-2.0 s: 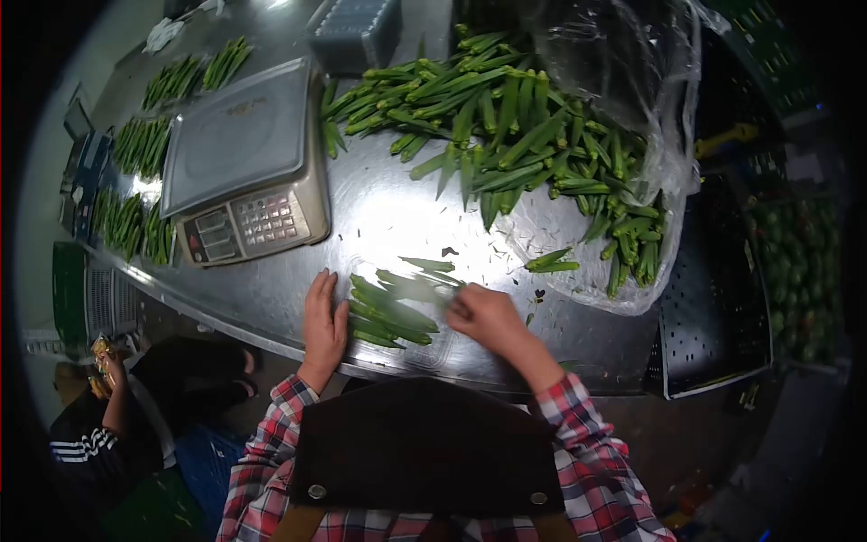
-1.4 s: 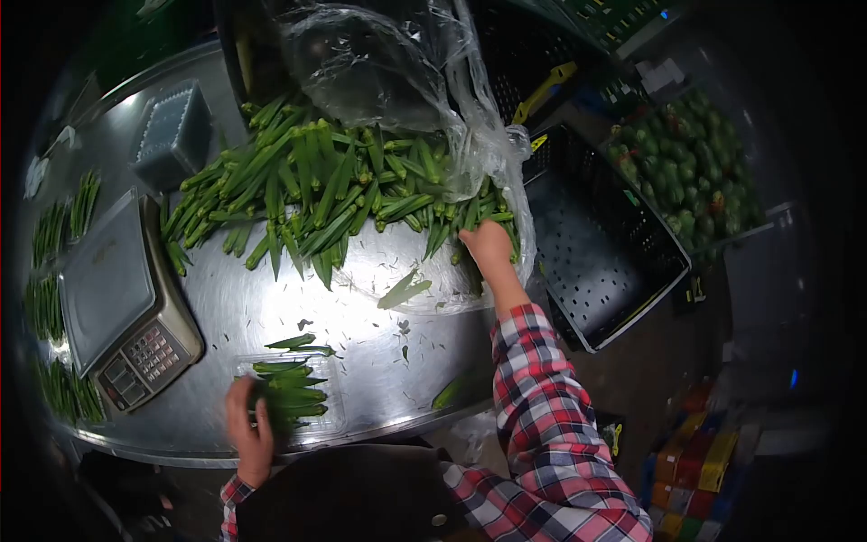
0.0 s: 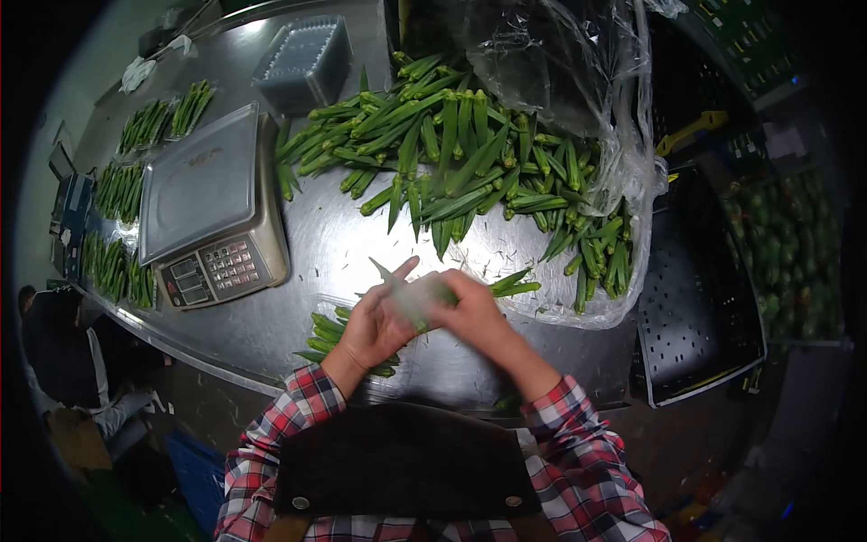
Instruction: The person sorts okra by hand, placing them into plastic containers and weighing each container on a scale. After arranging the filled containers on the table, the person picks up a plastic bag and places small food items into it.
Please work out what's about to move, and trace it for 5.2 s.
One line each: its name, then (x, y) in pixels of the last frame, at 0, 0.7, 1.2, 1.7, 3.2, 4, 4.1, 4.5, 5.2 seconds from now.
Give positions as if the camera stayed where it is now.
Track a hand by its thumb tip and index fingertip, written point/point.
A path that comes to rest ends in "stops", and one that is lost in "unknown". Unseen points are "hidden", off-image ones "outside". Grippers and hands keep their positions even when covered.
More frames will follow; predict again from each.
single okra pod: (404, 297) (681, 290) hidden hidden hidden hidden hidden hidden hidden
handful of okra pods: hidden (460, 207) (430, 191) (368, 299) hidden hidden hidden hidden hidden
small okra pod: hidden hidden hidden hidden hidden (274, 128) (235, 142) hidden hidden
left hand: (394, 281)/(421, 262) (413, 340)/(447, 340) (323, 349)/(358, 339) (257, 338)/(266, 323) (223, 348)/(220, 328) (240, 348)/(236, 339) (240, 348)/(237, 340) (243, 350)/(240, 343) (251, 355)/(247, 346)
right hand: (429, 300)/(434, 282) (482, 235)/(475, 213) (466, 187)/(455, 167) (391, 312)/(388, 294) (279, 171)/(290, 168) (288, 139)/(289, 129) (247, 145)/(249, 138) (230, 148)/(234, 137) (266, 184)/(275, 173)

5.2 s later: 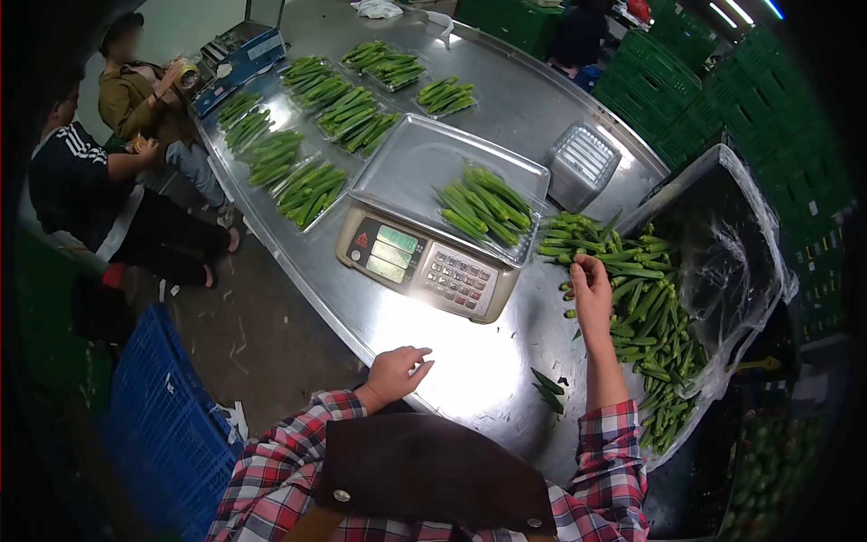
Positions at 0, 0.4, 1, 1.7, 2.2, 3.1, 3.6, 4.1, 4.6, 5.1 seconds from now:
clear plastic tray of okra: (485, 207) (485, 207) (485, 210) (244, 130) (238, 131) (223, 129) stops
left hand: (428, 364)/(427, 354) (354, 324)/(361, 315) (297, 260)/(310, 256) (202, 153)/(206, 144) (206, 148)/(208, 149) (176, 266)/(184, 276) (156, 225)/(164, 227) (158, 236)/(167, 242) (148, 270)/(155, 277) (148, 273)/(155, 280)
right hand: (574, 266)/(575, 260) (542, 256)/(546, 265) (529, 232)/(534, 236) (268, 105)/(273, 107) (260, 108)/(263, 106) (207, 229)/(218, 229) (201, 234)/(210, 229) (222, 197)/(233, 183) (235, 197)/(242, 192) (227, 209)/(234, 204)

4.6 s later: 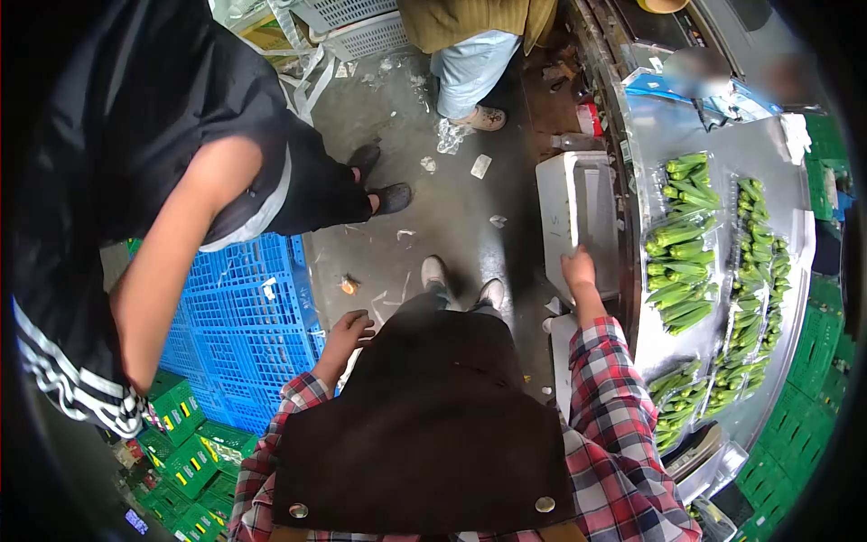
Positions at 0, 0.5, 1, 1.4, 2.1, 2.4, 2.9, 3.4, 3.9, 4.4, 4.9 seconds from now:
white foam box: (576, 224) (570, 233) (562, 236) (551, 236) (551, 236) (559, 232) (569, 226) (578, 221) stops
left hand: (365, 318)/(368, 313) (365, 323)/(366, 318) (369, 307)/(373, 305) (363, 261)/(368, 262) (388, 255)/(390, 255) (379, 270)/(382, 269) (404, 276)/(406, 269) (402, 308)/(397, 297) (426, 355)/(413, 346) (426, 360)/(416, 350) (431, 360)/(422, 349)
right hand: (563, 256)/(574, 250) (547, 272)/(556, 266) (514, 272)/(524, 271) (570, 245)/(590, 227) (584, 249)/(602, 243) (514, 244)/(532, 228) (536, 233)/(542, 231) (560, 343)/(574, 335) (596, 412)/(599, 409) (591, 413)/(592, 411) (588, 429)/(588, 428)

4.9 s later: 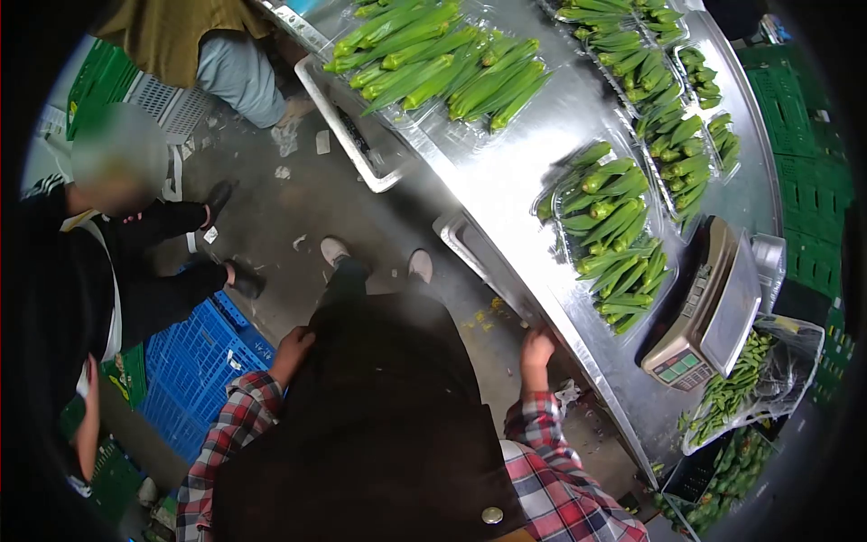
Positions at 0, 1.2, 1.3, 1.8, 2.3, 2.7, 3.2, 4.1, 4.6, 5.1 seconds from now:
clear plastic bag: hidden (242, 226) (221, 237) (171, 231) (170, 218) (170, 219) (203, 183) (273, 154) (267, 137) (271, 134)
wrapped orange snack: hidden hidden hidden hidden hidden hidden hidden hidden (258, 140) (278, 140)
left hand: (313, 334)/(309, 329) (192, 277)/(192, 273) (180, 285)/(172, 285) (156, 290)/(155, 292) (164, 250)/(169, 244) (162, 255)/(165, 250) (194, 189)/(199, 194) (253, 150)/(258, 151) (255, 132)/(264, 131) (256, 140)/(262, 137)
right hand: (545, 317)/(549, 315) (290, 235)/(295, 234) (258, 233)/(271, 232) (200, 133)/(204, 162) (173, 180)/(177, 193) (195, 173)/(201, 170) (212, 122)/(214, 135) outside (263, 141)/(258, 135) (270, 124)/(274, 138)

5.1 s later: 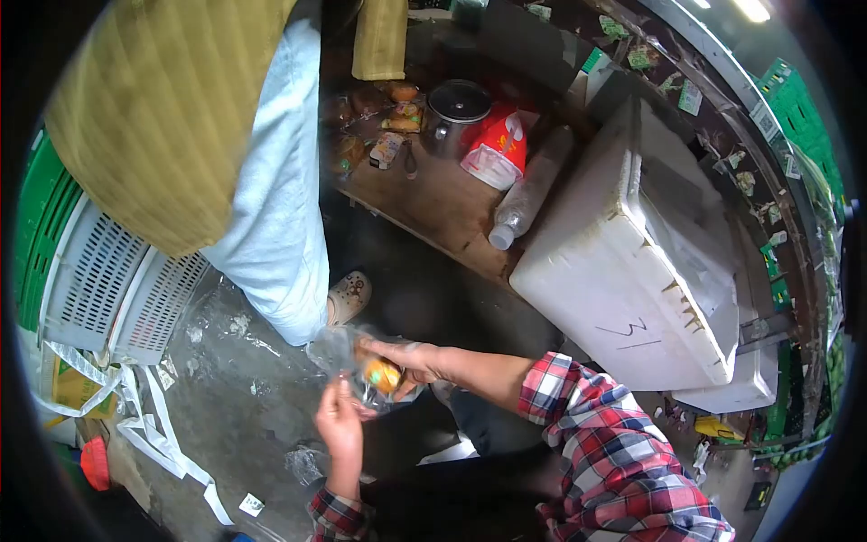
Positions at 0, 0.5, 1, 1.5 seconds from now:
clear plastic bag: (368, 369) (375, 378) (380, 411) (370, 409)
wrapped orange snack: (381, 375) (356, 377) (372, 401) (360, 386)
left hand: (348, 387)/(353, 377) (320, 397)/(333, 390) (323, 437)/(336, 437) (321, 439)/(331, 449)
right hand: (361, 349)/(361, 370) (350, 267)/(364, 263) (332, 124)/(340, 108) (333, 106)/(343, 99)

